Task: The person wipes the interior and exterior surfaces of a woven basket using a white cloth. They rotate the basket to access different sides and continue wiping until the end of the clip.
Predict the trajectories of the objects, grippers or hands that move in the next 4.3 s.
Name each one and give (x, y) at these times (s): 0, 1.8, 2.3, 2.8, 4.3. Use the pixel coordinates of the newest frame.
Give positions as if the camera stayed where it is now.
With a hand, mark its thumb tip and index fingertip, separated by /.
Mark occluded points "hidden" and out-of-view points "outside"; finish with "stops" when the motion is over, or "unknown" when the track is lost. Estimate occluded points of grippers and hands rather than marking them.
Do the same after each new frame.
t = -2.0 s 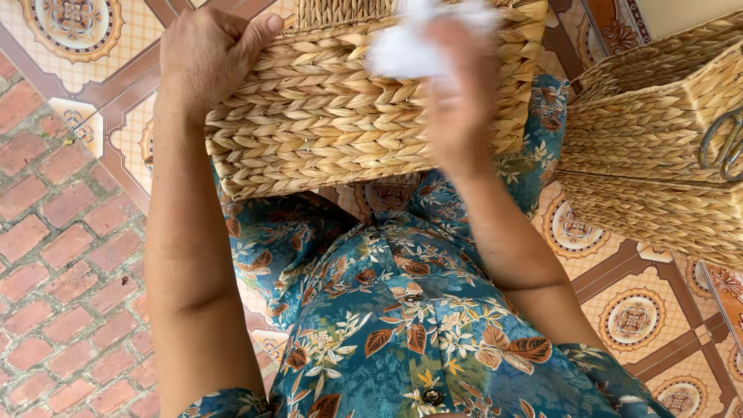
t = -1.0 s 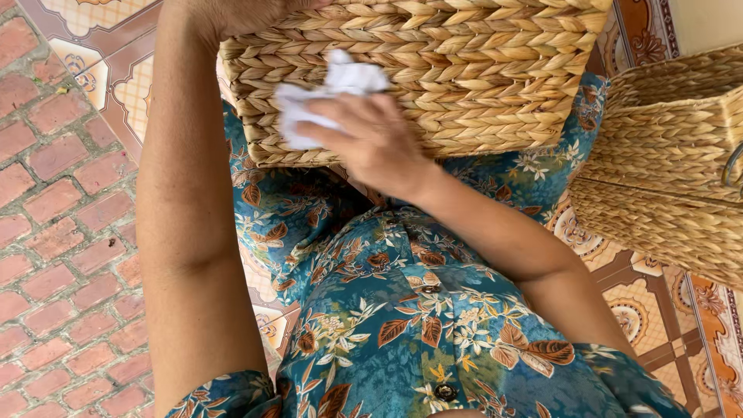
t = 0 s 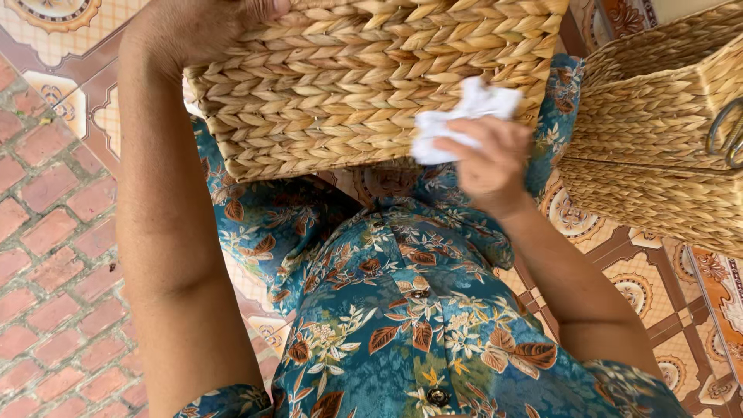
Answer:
woven basket: (371, 84) hidden hidden (405, 73) (387, 67)
white cloth: (462, 120) outside (248, 89) (496, 77) (465, 31)
metal scissors: (727, 134) (727, 134) (727, 134) (727, 134) (657, 121)
right hand: (465, 147)/(438, 143) (486, 28)/(446, 8) (264, 125)/(223, 114) (518, 108)/(490, 83) (599, 120)/(662, 72)

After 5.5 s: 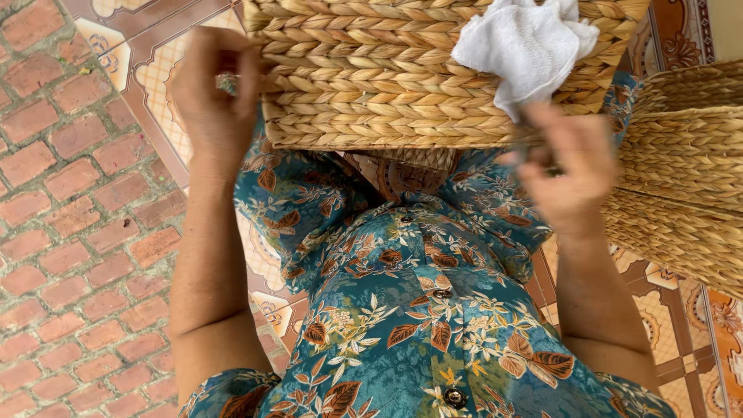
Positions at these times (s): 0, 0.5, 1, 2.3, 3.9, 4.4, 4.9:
woven basket: (435, 72) (396, 79) (394, 81) (412, 81) (440, 57) (443, 59) (447, 62)
white cloth: (526, 49) (526, 49) (526, 49) (558, 117) (546, 2) (542, 3) (400, 90)
metal scissors: (528, 142) hidden hidden outside stops
left hand: (248, 49)/(243, 48) (210, 20)/outside (222, 24)/outside (250, 36)/outside (269, 27)/outside unknown

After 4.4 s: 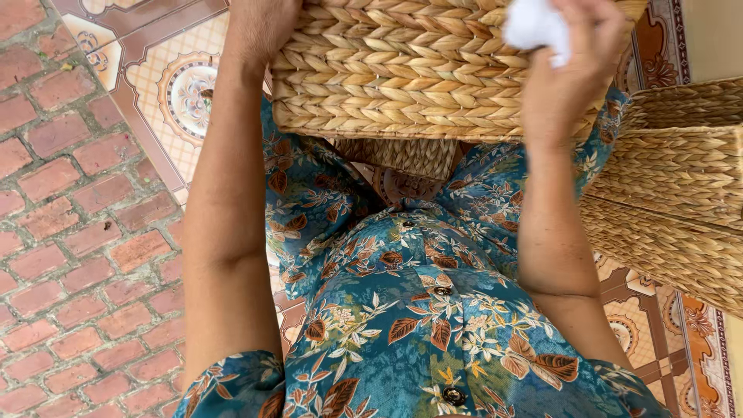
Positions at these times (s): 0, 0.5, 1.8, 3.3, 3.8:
woven basket: (442, 74) (445, 76) (417, 60) (519, 40) (462, 88)
white cloth: (537, 26) (399, 104) (576, 72) (615, 125) (567, 90)
right hand: (534, 52)/(535, 8) (415, 117)/(389, 115) (583, 88)/(608, 45) (613, 133)/(645, 99) (540, 143)/(614, 106)

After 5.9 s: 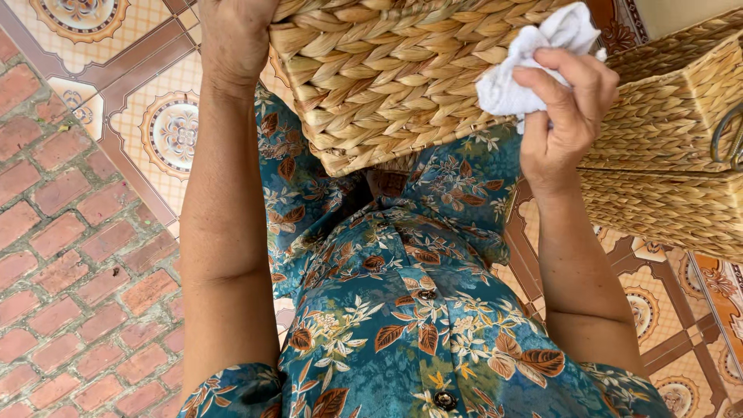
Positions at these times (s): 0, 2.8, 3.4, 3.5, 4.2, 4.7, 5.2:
woven basket: hidden (424, 39) (424, 18) (425, 16) (407, 7) (395, 5) (387, 15)
white cloth: (536, 63) (404, 114) stops
metal scissors: (728, 137) (467, 76) (465, 87) (459, 80) (520, 61) outside outside
right hand: (535, 88)/(506, 71) (496, 124)/(498, 68) (503, 129)/(492, 63) (499, 126)/(482, 60) (528, 103)/(549, 49) outside (734, 122)/outside

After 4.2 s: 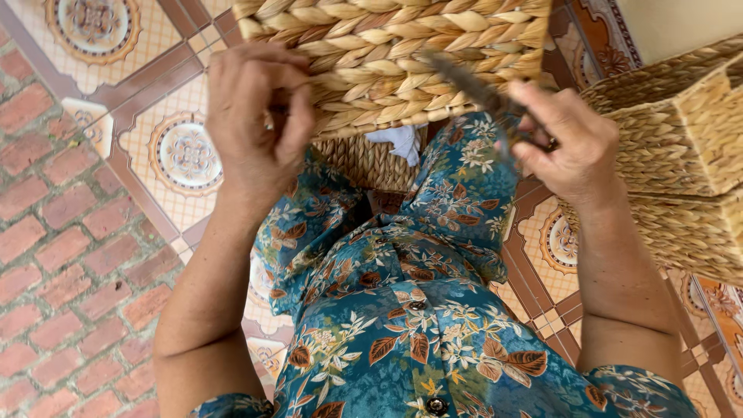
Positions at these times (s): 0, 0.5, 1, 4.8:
woven basket: (395, 60) (385, 57) (379, 65) (373, 103)
white cloth: (397, 142) (397, 142) (397, 142) (490, 103)
metal scissors: (493, 102) (738, 110) (730, 156) hidden
left hand: (304, 77)/(297, 82) (289, 85)/(282, 89) (278, 73)/(276, 78) (214, 34)/(210, 48)
right hand: (507, 132)/(521, 89) (723, 124)/outside (709, 140)/(729, 128) (500, 116)/(514, 88)

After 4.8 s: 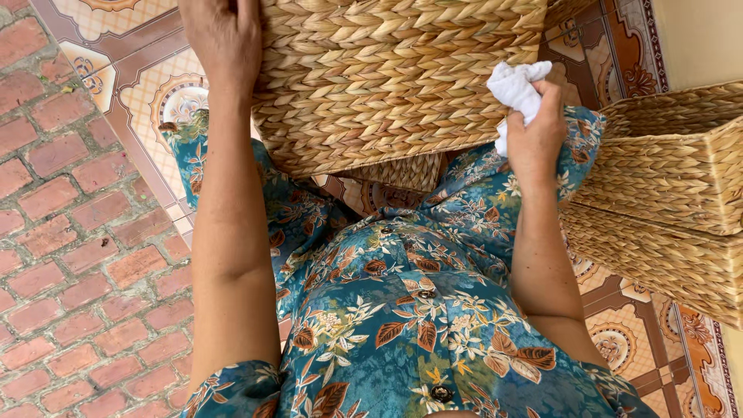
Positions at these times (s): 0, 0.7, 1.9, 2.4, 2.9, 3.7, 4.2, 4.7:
woven basket: (395, 79) (401, 64) (406, 78) (402, 80) (397, 82) (389, 95) (377, 85) (360, 82)
white cloth: (517, 95) outside (429, 57) (517, 74) (355, 146) (550, 101) (373, 138) (470, 114)
right hand: (520, 112)/(539, 84) (454, 0)/outside (441, 88)/(417, 72) (525, 96)/(503, 77) (362, 158)/(346, 164) (539, 127)/(557, 97) (386, 162)/(366, 152) (609, 119)/(616, 105)

